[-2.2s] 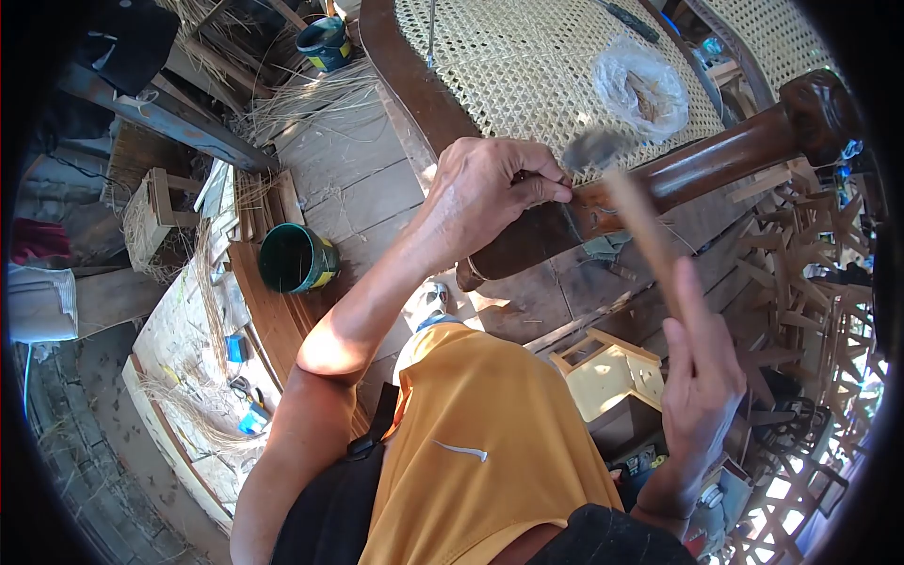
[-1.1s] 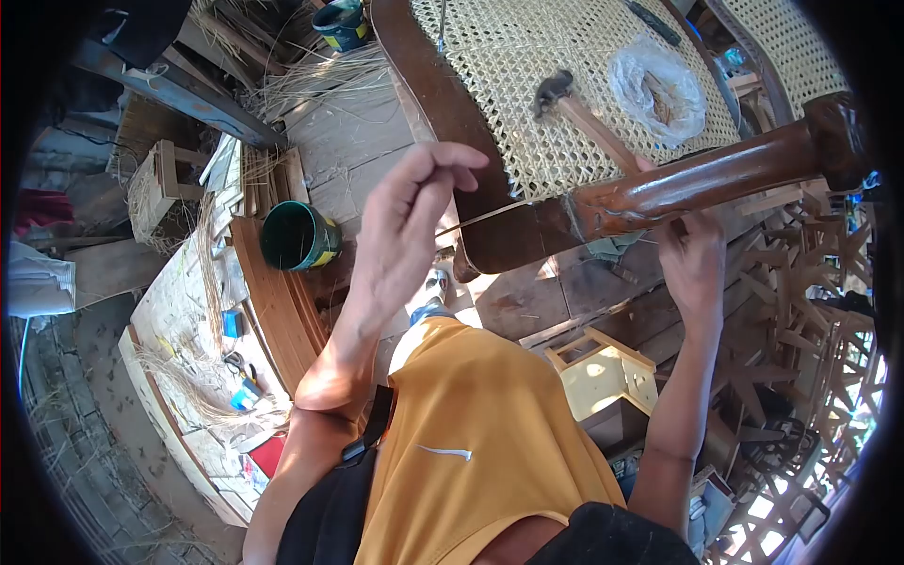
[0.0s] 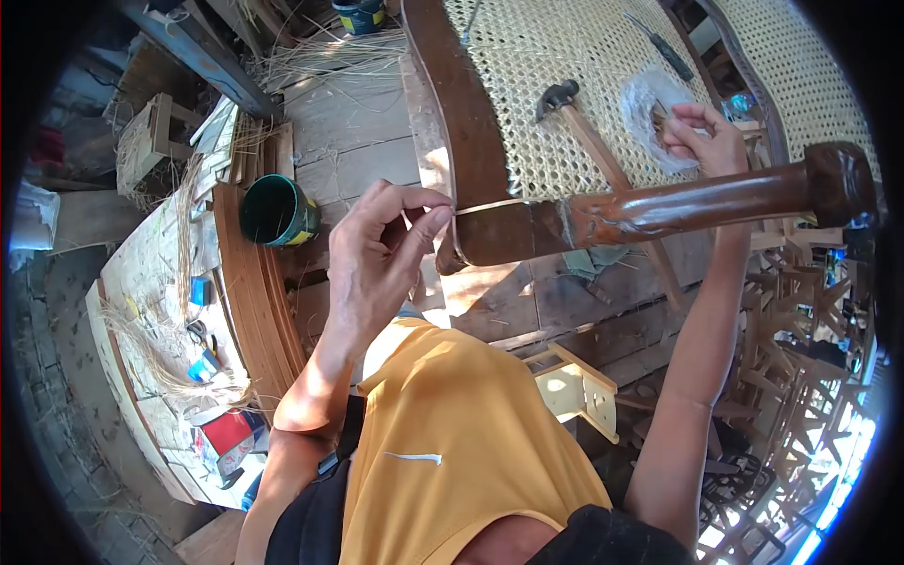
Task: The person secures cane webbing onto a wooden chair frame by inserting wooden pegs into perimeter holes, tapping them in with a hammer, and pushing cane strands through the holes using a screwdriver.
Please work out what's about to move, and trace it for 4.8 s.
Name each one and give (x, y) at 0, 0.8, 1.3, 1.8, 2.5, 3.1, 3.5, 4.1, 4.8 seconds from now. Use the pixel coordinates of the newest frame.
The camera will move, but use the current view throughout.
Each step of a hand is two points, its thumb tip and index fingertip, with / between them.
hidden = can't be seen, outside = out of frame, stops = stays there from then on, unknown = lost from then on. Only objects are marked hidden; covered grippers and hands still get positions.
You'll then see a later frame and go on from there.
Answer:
thin cane strand: (466, 209) (452, 213) (452, 213) (452, 213) (452, 213) (523, 203) (524, 202) stops
small wooden peg: hidden hidden (587, 299) (575, 318) (543, 293) (535, 205) (535, 199) stops
left hand: (445, 216)/(441, 205) (511, 270)/(526, 262) (574, 329)/(587, 294) (555, 332)/(576, 305) (530, 303)/(529, 294) (525, 214)/(518, 195) (509, 211)/(505, 196) (506, 197)/(506, 185) (505, 195)/(507, 181)
right hand: (674, 116)/(672, 107) (706, 137)/(709, 123) (595, 310)/(600, 293) (587, 320)/(602, 311) (554, 297)/(552, 281) (557, 204)/(559, 193) (550, 185)/(557, 181) (552, 179)/(556, 173) (550, 192)/(547, 186)

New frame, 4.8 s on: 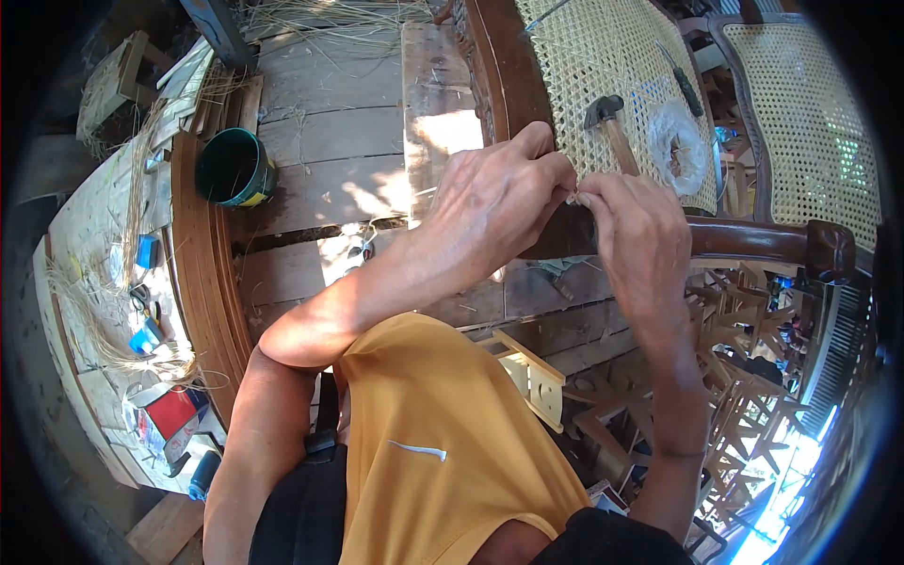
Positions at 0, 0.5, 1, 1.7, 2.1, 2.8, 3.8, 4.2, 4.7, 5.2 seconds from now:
claw hammer with wooden handle: (621, 153) (621, 153) (642, 189) (595, 269) (622, 274) (691, 367) (627, 172) stops
thin cane strand: (572, 198) hidden hidden hidden hidden (522, 197) (511, 192) (517, 189) (498, 192) (478, 191)
left hand: (554, 193)/(560, 180) (550, 205)/(552, 193) (555, 203)/(559, 193) (556, 205)/(562, 195) (559, 205)/(564, 191) (529, 134)/(537, 112) (482, 195)/(486, 193) (495, 196)/(499, 194) (481, 219)/(489, 217) (487, 236)/(494, 227)
right hand: (594, 198)/(594, 193) (689, 278)/(710, 255) (654, 275)/(671, 247) (595, 357)/(618, 323) (608, 354)/(637, 325) (633, 376)/(662, 359) (653, 120)/(665, 104) (684, 148)/(691, 139) (677, 139)/(682, 143) (698, 148)/(700, 136)

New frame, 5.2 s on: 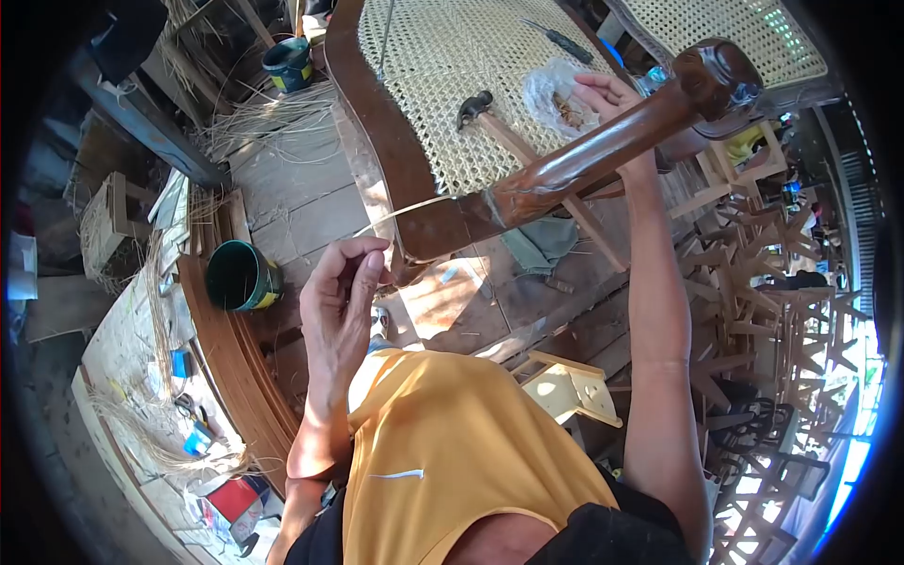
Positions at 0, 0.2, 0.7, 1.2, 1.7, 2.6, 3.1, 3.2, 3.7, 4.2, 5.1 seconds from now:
claw hammer with wooden handle: (525, 155) (525, 155) (525, 155) (525, 155) (525, 155) (525, 155) (525, 155) (525, 155) (525, 155) (525, 155) (643, 297)
thin cane strand: (391, 215) (391, 215) (391, 215) (391, 215) (391, 215) (391, 215) (436, 197) (435, 198) (423, 195) (435, 196) (444, 196)
small wooden peg: hidden hidden (516, 269) (497, 287) (479, 272) (456, 234) (453, 197) (450, 197) (445, 194) hidden hidden
left hand: (377, 253)/(387, 245) (393, 253)/(400, 241) (502, 295)/(502, 257) (487, 309)/(492, 272) (479, 292)/(476, 269) (445, 257)/(442, 236) (434, 214)/(428, 201) (434, 216)/(428, 203) (428, 207)/(427, 191) (433, 213)/(430, 204) (428, 208)/(427, 200)
right hand: (577, 89)/(578, 77) (595, 93)/(597, 84) (530, 273)/(541, 258) (503, 287)/(523, 262) (491, 277)/(489, 262) (467, 230)/(461, 227) (468, 187)/(467, 182) (464, 185)/(464, 183) (459, 184)/(459, 178) (484, 210)/(467, 186) (596, 346)/(624, 322)

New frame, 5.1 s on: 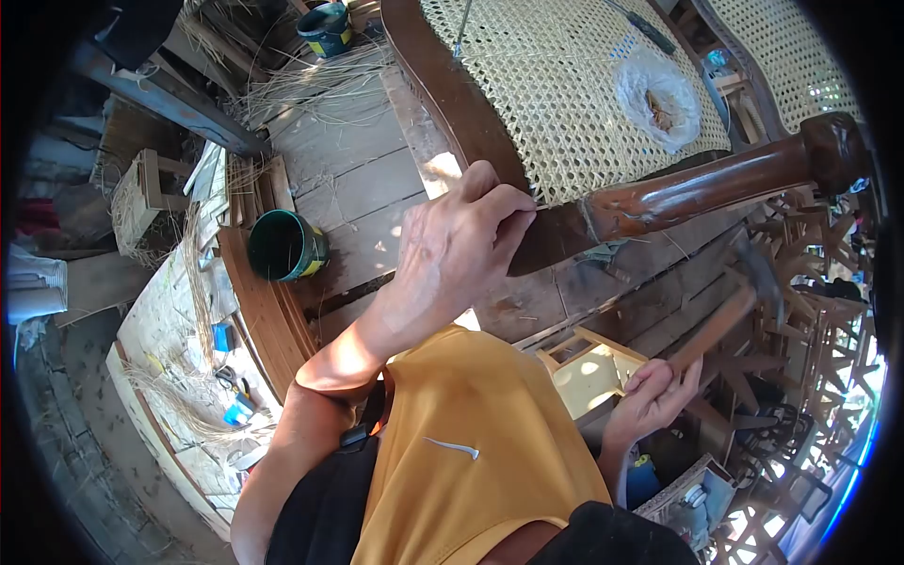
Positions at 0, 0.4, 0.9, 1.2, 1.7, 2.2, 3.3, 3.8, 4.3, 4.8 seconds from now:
claw hammer with wooden handle: (716, 326) (614, 263) (619, 262) (618, 267) (607, 265) (601, 268) (693, 267) (629, 155) stops
thin cane strand: (542, 208) (543, 209) (545, 211) (547, 210) (543, 208) (539, 206) (503, 193) (509, 191) (492, 181) (484, 181)
left hand: (521, 216)/(520, 207) (522, 214)/(521, 205) (521, 217)/(515, 209) (520, 214)/(522, 206) (519, 213)/(515, 200) (514, 199)/(508, 189) (492, 191)/(495, 169) (492, 183)/(490, 161) (479, 189)/(473, 169) (476, 178)/(481, 157)
right hand: (664, 362)/(691, 342) (631, 348)/(646, 310) (631, 345)/(648, 308) (621, 348)/(642, 313) (612, 344)/(626, 309) (617, 350)/(630, 315) (686, 309)/(689, 288) (696, 149)/(692, 133) (662, 99)/(661, 91) (738, 149)/(735, 136)

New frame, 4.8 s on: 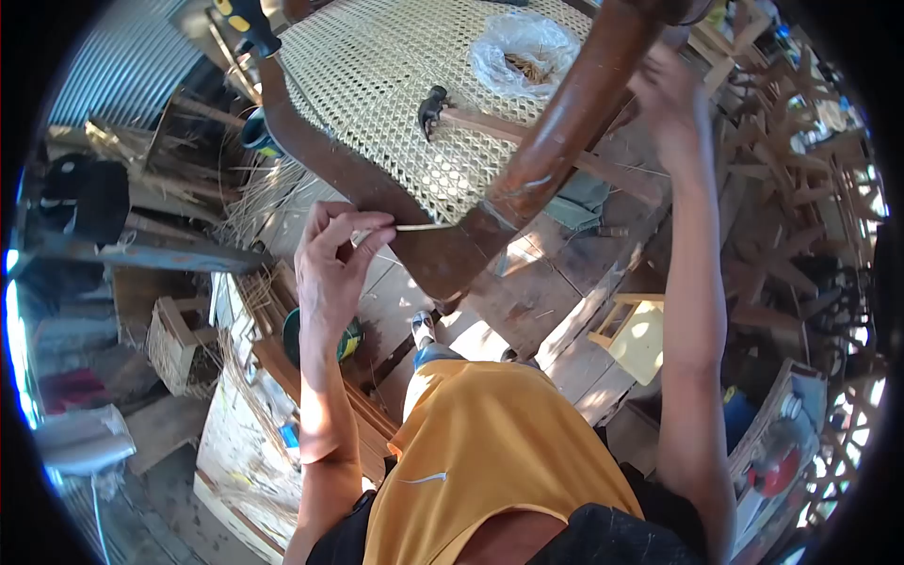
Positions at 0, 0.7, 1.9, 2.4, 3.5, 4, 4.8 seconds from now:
thin cane strand: (404, 227) (420, 269) stops
clear plastic bag of pegs: (524, 56) (524, 56) (524, 56) (524, 56) (524, 56) (496, 35) (441, 57)
left hand: (389, 232)/(383, 214) (402, 277)/(412, 234) (424, 266)/(438, 230) (421, 264)/(435, 231) (345, 215)/(353, 209) (357, 213)/(363, 205) (336, 216)/(332, 208)
right hand: (619, 53)/(612, 42) (448, 262)/(469, 251) (446, 251)/(474, 245) (453, 259)/(464, 247) (496, 78)/(505, 79) (458, 58)/(475, 59) (431, 45)/(444, 39)

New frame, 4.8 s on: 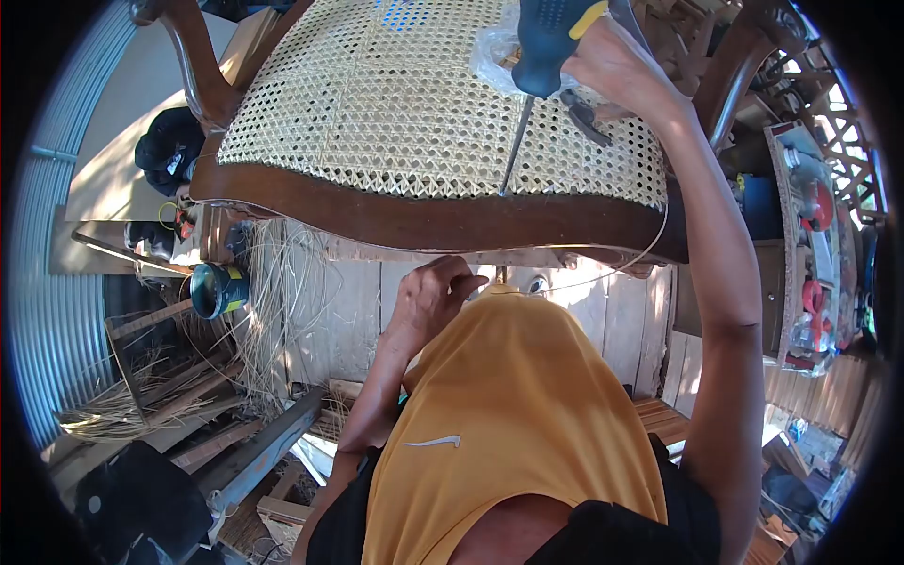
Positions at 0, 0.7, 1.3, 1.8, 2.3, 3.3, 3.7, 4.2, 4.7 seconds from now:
thin cane strand: (624, 267) (624, 267) (624, 267) (624, 267) hidden hidden (637, 214) stops
clear plastic bag of pegs: (501, 59) (537, 67) (515, 56) stops
small wooden peg: hidden hidden hidden hidden (677, 207) (688, 232) (682, 245) (674, 208) (656, 209)
left hand: (482, 283)/(465, 281) (561, 289)/(548, 284) (575, 222)/(567, 212) (577, 208)/(569, 190) (661, 243)/(665, 198) (682, 248)/(683, 222) (667, 262)/(676, 243) (655, 240)/(650, 227) (647, 233)/(641, 226)
right hand: (546, 48)/(542, 38) (540, 34)/(534, 25) (528, 55)/(525, 43) (580, 62)/(565, 47) (685, 213)/(681, 196) (699, 228)/(693, 210) (688, 246)/(689, 235) (680, 211)/(676, 203) (663, 204)/(663, 197)

